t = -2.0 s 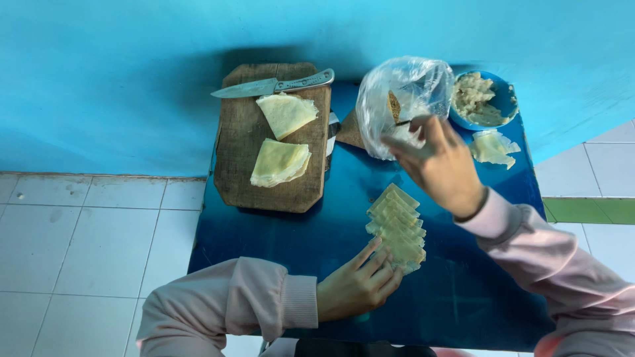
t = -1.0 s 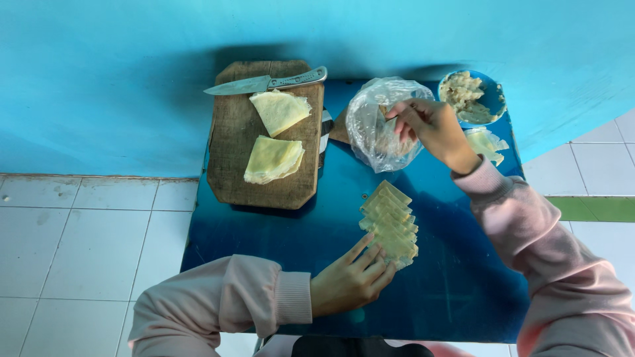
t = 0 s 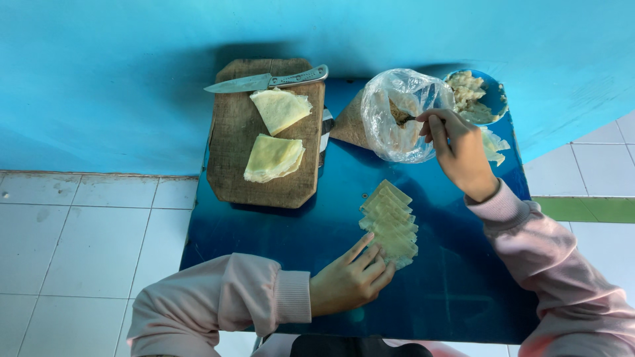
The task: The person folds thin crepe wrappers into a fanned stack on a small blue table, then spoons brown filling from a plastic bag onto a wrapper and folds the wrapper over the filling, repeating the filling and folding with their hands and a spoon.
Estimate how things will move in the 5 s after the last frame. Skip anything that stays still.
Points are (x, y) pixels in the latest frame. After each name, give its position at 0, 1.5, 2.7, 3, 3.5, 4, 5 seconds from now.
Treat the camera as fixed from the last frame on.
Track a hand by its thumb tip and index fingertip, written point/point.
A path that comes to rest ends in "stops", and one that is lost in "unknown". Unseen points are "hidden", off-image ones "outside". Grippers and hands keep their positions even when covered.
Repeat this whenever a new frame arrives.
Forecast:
small dark spoon: (409, 118) (436, 249) (434, 261) (436, 261) (438, 258) (449, 242) (437, 119)
left hand: (381, 285)/(390, 264) (412, 266)/(410, 259) (430, 275)/(430, 264) (434, 275)/(434, 265) (428, 272)/(431, 268) (427, 270)/(427, 267) (435, 278)/(449, 261)
right hand: (432, 121)/(422, 119) (488, 245)/(464, 245) (490, 286)/(473, 274) (494, 290)/(479, 276) (503, 264)/(480, 262) (519, 252)/(493, 248) (482, 248)/(475, 230)

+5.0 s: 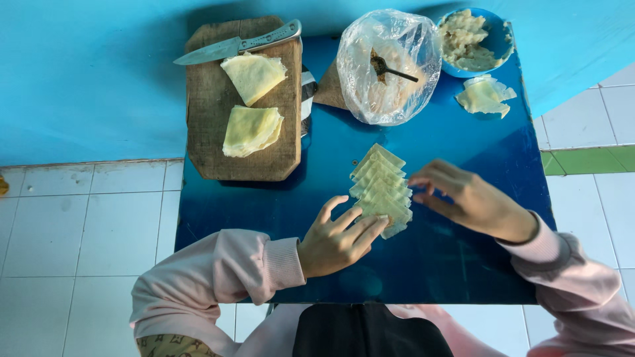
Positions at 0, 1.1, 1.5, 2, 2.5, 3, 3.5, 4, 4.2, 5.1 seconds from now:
thin crepe wrapper: (387, 212) (388, 199) (387, 197) (384, 194) (388, 192) (395, 191) (394, 198) (393, 192) (392, 191) (386, 189)
left hand: (373, 238)/(385, 219) (373, 216)/(381, 203) (371, 212)/(380, 200) (368, 205)/(378, 194) (375, 201)/(385, 189) (390, 207)/(392, 189) (392, 208)/(390, 199) (387, 198)/(384, 191) (389, 199)/(382, 190) (381, 192)/(368, 184)
right hand: (419, 203)/(411, 183) (408, 206)/(404, 190) (404, 207)/(394, 186) (396, 201)/(389, 185) (407, 200)/(394, 188) (423, 196)/(407, 187) (406, 209)/(403, 196) (410, 196)/(402, 186) (408, 197)/(402, 184) (397, 188)/(400, 181)

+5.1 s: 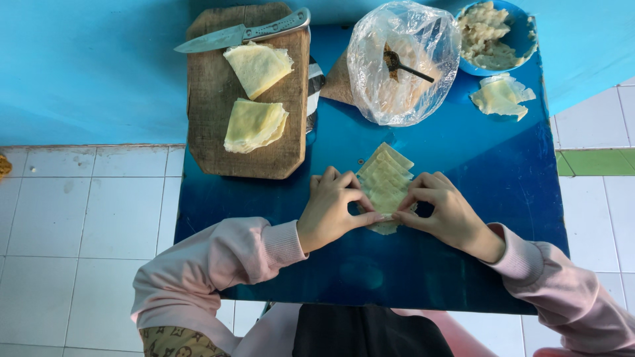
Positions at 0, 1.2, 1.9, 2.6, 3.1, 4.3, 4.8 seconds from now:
thin crepe wrapper: (388, 211) (386, 213) (394, 212) (397, 203) (392, 200) (384, 200) (384, 192)
left hand: (381, 225)/(367, 212) (378, 226)/(371, 221) (389, 224)/(378, 215) (390, 214)/(386, 206) (386, 213)/(382, 202) (378, 210)/(375, 199) (373, 201)/(371, 190)
right hand: (399, 220)/(404, 211) (403, 232)/(394, 218) (406, 225)/(406, 211) (411, 221)/(405, 206) (404, 218)/(399, 203) (399, 217)/(388, 202) (393, 207)/(387, 190)

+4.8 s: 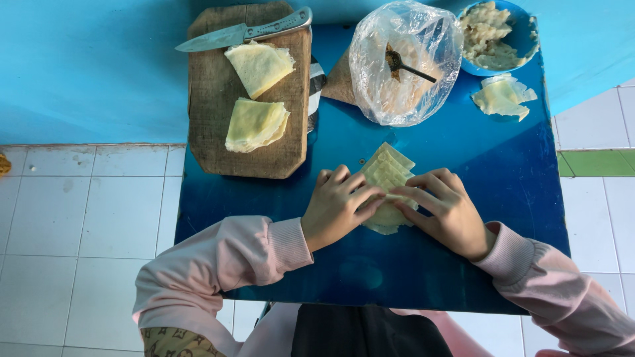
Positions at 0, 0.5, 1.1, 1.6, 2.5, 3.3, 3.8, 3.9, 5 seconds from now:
thin crepe wrapper: (391, 195) (381, 178) (367, 171) (443, 271) (508, 355) hidden hidden hidden hidden
left hand: (379, 204)/(378, 194) (374, 205)/(375, 177) (362, 204)/(356, 198) (380, 242)/(375, 241) (428, 296)/(428, 299) (444, 238)/(443, 236) (445, 238)/(443, 234) (446, 237)/(444, 234) (430, 258)/(430, 259)
right hand: (400, 211)/(394, 194) (394, 197)/(386, 176) (378, 179)/(378, 163) (461, 285)/(457, 269) (505, 337)/(498, 336) (522, 242)/(522, 240) (523, 233)/(521, 232) (530, 233)/(527, 232) (530, 327)/(527, 328)

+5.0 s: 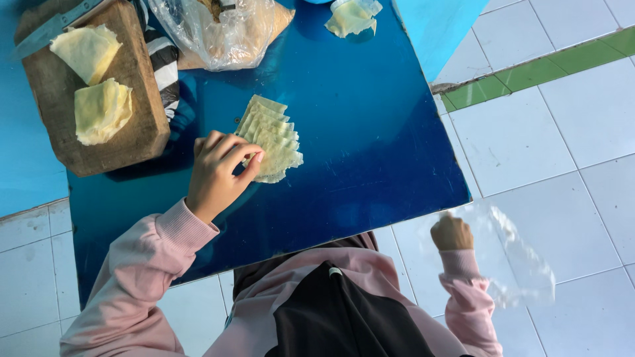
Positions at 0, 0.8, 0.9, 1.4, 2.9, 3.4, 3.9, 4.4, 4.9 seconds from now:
small dark spoon: (222, 7) (222, 7) (222, 7) (222, 7) (222, 7) (222, 7) (222, 7) (213, 18) outside
empty clear plastic bag: (501, 253) (465, 141) (449, 123) hidden hidden hidden hidden hidden hidden
left hand: (260, 156)/(258, 155) (259, 167)/(256, 165) (260, 165)/(257, 164) (265, 162)/(263, 161) (170, 97)/(169, 79) (133, 106)/(130, 90) (136, 117)/(132, 105) (140, 122)/(135, 110) (139, 125)/(135, 115)
right hand: (440, 216)/(440, 218) (417, 172)/(410, 165) (417, 173)/(411, 165) (413, 174)/(408, 165) outside outside outside outside outside

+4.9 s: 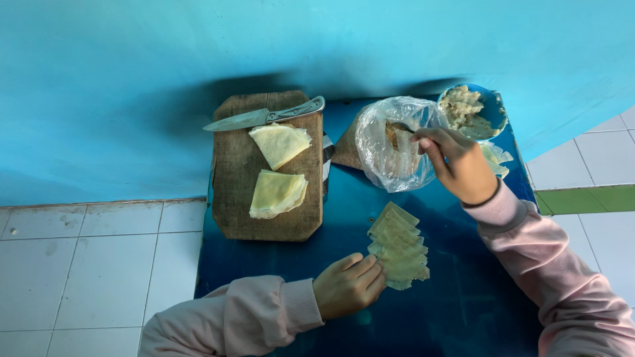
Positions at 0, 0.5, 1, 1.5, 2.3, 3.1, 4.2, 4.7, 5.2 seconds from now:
small dark spoon: (407, 130) (402, 143) (407, 136) (405, 137) (428, 169) (416, 268) (413, 277) (425, 275) (411, 278)
left hand: (383, 286)/(378, 275) (382, 283)/(381, 268) (379, 273)/(380, 264) (380, 272)/(382, 263) (386, 286)/(389, 277) (400, 309)/(409, 303) (411, 304)/(415, 297) (409, 304)/(413, 298) (405, 304)/(410, 298)
right hand: (420, 145)/(415, 138) (420, 136)/(411, 139) (425, 141)/(421, 139) (433, 129)/(423, 132) (499, 168)/(472, 176) (479, 287)/(454, 285) (472, 322)/(457, 305) (484, 320)/(471, 303) (461, 329)/(450, 312)

